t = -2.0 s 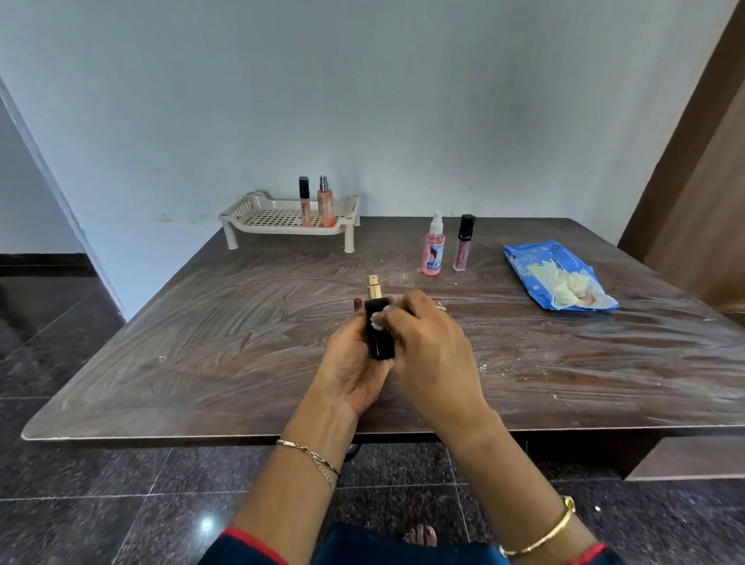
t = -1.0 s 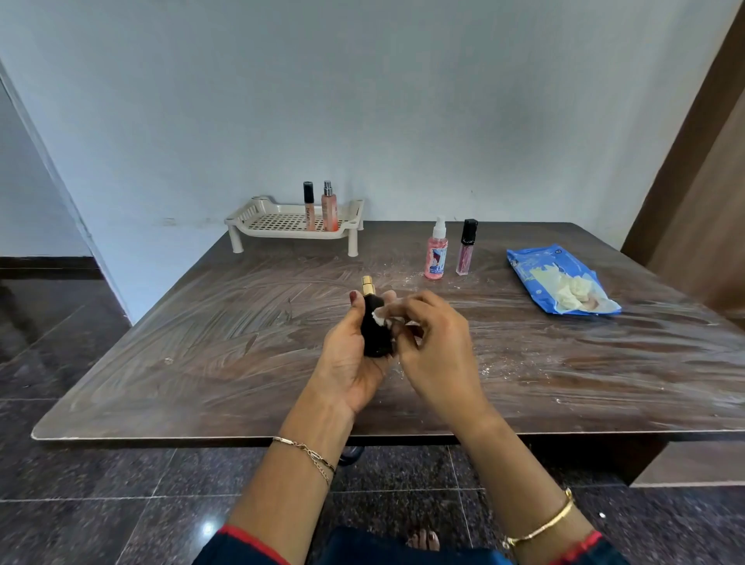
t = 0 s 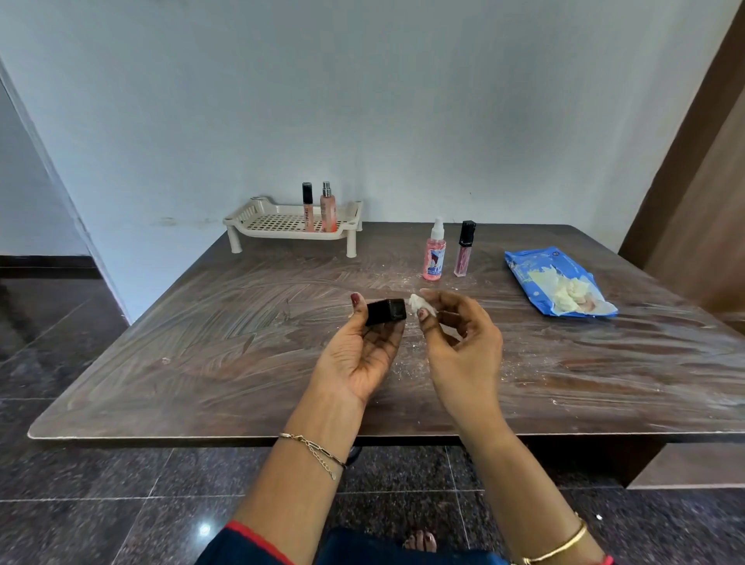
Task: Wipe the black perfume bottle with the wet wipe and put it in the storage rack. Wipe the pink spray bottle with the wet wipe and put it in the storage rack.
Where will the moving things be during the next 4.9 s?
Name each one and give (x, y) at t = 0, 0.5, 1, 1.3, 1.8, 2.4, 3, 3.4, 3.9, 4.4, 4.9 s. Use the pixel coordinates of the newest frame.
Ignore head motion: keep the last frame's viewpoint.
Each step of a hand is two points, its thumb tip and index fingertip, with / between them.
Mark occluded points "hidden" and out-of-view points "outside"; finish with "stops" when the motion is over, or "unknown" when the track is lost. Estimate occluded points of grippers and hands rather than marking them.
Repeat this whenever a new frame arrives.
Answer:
black perfume bottle with gold nozzle: (384, 311) (380, 312) (376, 310) (377, 309) (370, 305) (323, 255) (286, 206) (288, 213) stops
small white wet wipe: (419, 305) (401, 328) (386, 314) (409, 314) (389, 306) (367, 263) (341, 234) (338, 235) (341, 232) (391, 243) (456, 251)
left hand: (367, 291)/(389, 303) (362, 291)/(385, 304) (365, 288)/(394, 301) (359, 287)/(379, 302) (356, 286)/(379, 299) (315, 238)/(312, 244) (286, 191)/(276, 185) (291, 196)/(280, 191) (295, 205)/(276, 192) (375, 186)/(372, 184) (446, 219)/(451, 212)
right hand: (419, 312)/(422, 294) (414, 334)/(401, 319) (407, 327)/(391, 306) (418, 323)/(408, 308) (403, 314)/(392, 298) (371, 263)/(366, 256) (340, 234)/(340, 229) (339, 237)/(338, 230) (341, 233)/(341, 226) (391, 243)/(391, 240) (455, 253)/(457, 248)

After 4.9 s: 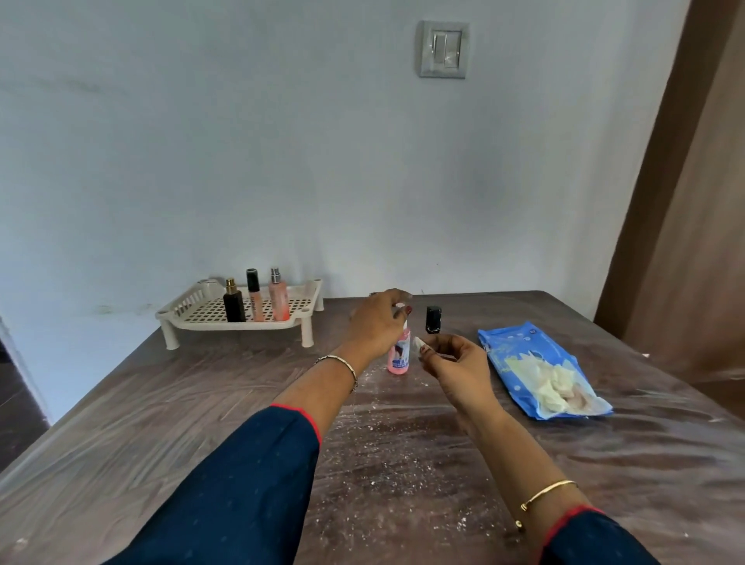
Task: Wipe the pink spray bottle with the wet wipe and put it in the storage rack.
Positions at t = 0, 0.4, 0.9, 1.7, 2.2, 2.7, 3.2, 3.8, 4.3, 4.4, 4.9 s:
small white wet wipe: (420, 346) (423, 345) (414, 379) (356, 461) hidden hidden hidden hidden hidden hidden hidden
pink spray bottle with white cap: (399, 346) (400, 355) (374, 425) (364, 473) (363, 460) (366, 457) (372, 453) (381, 458) (379, 453) (377, 451) (386, 457)
left hand: (407, 307)/(413, 298) (405, 318)/(403, 312) (390, 363)/(378, 359) (372, 401)/(362, 396) (356, 403)/(355, 391) (358, 406)/(347, 398) (378, 400)/(358, 395) (390, 403)/(369, 391) (384, 402)/(364, 391) (378, 400)/(358, 394) (387, 392)/(358, 396)
right hand: (420, 348)/(421, 342) (423, 346)/(425, 341) (415, 383)/(419, 375) (364, 478)/(364, 461) (378, 515)/(365, 503) (398, 494)/(382, 477) (380, 493)/(363, 477) (387, 461)/(381, 456) (390, 515)/(383, 505) (396, 525)/(381, 507) (395, 453)/(377, 438)

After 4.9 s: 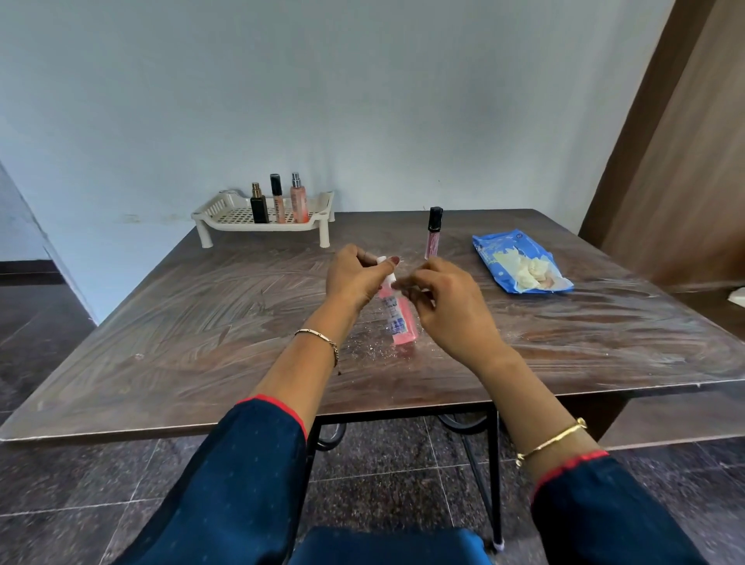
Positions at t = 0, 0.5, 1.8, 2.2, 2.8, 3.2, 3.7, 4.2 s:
left hand: (399, 260)/(377, 262) (400, 258)/(396, 256) (415, 262)/(405, 257) (424, 261)/(411, 256) (408, 259)/(394, 254) (410, 260)/(391, 256) (407, 259)/(388, 255) (419, 255)/(394, 254)
right hand: (406, 292)/(393, 283) (415, 314)/(404, 307) (411, 316)/(403, 299) (424, 355)/(413, 340) (449, 341)/(436, 336) (439, 322)/(448, 308) (434, 322)/(432, 315) (444, 331)/(435, 328)

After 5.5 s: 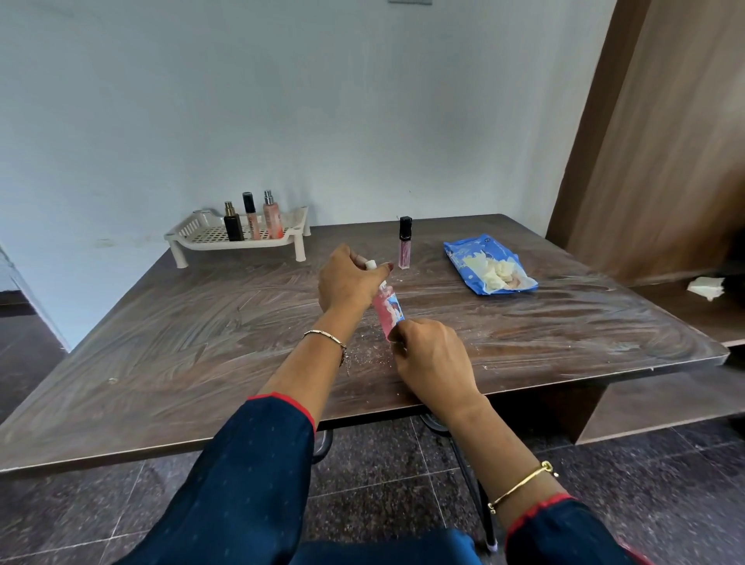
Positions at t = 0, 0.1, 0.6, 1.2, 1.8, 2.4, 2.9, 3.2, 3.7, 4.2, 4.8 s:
small white wet wipe: hidden hidden (421, 293) (401, 288) (408, 345) (382, 297) (374, 338) (386, 341) (397, 325) (408, 309) (388, 296)
pink spray bottle with white cap: (387, 305) (388, 305) (395, 308) (397, 306) (405, 304) (371, 314) (364, 315) (375, 314) (381, 310) (383, 311) (374, 314)
left hand: (392, 260)/(365, 265) (395, 260)/(367, 266) (410, 264)/(393, 258) (391, 268)/(392, 255) (405, 263)/(405, 251) (367, 268)/(373, 263) (357, 271)/(362, 264) (376, 271)/(371, 267) (388, 269)/(372, 267) (392, 270)/(373, 264) (376, 258)/(381, 260)
right hand: (395, 339)/(396, 336) (390, 344)/(388, 339) (425, 290)/(426, 292) (408, 291)/(406, 288) (421, 346)/(408, 339) (393, 304)/(381, 292) (381, 339)/(366, 331) (391, 341)/(377, 337) (391, 332)/(379, 323) (408, 315)/(398, 304) (389, 299)/(381, 289)

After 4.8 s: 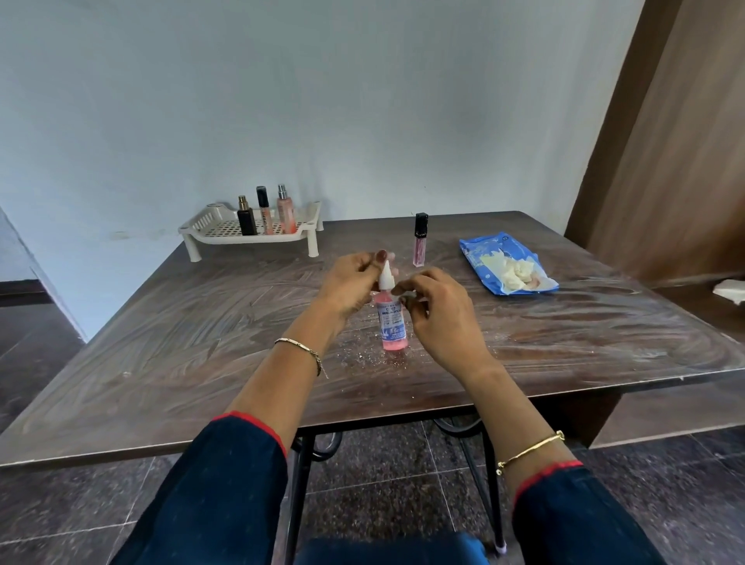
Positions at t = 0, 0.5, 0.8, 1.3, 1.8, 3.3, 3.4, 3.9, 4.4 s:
left hand: (393, 256)/(397, 258) (401, 270)/(401, 266) (410, 265)/(403, 262) (404, 262)/(395, 261) (398, 263)/(391, 261) (399, 282)/(403, 270) (397, 282)/(403, 270) (385, 286)/(397, 272) (383, 295)/(386, 274)
right hand: (405, 299)/(397, 289) (408, 323)/(396, 307) (419, 344)/(404, 332) (424, 346)/(410, 339) (423, 342)/(412, 334) (399, 319)/(389, 313) (406, 316)/(395, 307) (402, 306)/(401, 295) (396, 306)/(391, 296)

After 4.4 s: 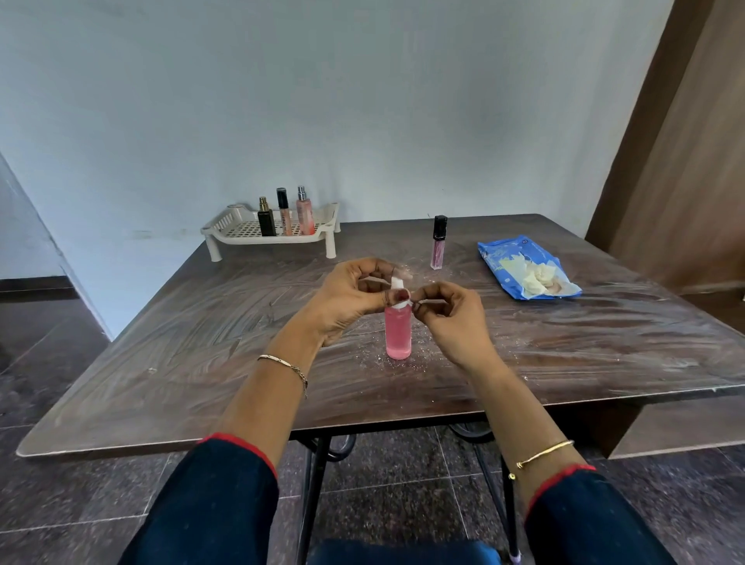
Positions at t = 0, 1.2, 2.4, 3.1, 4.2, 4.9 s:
small white wet wipe: (411, 303) (390, 322) hidden hidden (393, 312) (386, 313)
pink spray bottle with white cap: (398, 323) (377, 316) (368, 315) (360, 303) (374, 321) (370, 320)
left hand: (404, 298)/(407, 277) (374, 279)/(377, 264) (374, 296)/(364, 264) (367, 295)/(336, 266) (366, 300)/(361, 287) (361, 294)/(359, 281)
right hand: (416, 309)/(411, 299) (404, 332)/(391, 323) (409, 351)/(389, 351) (389, 349)/(378, 334) (396, 314)/(386, 302) (388, 321)/(380, 308)

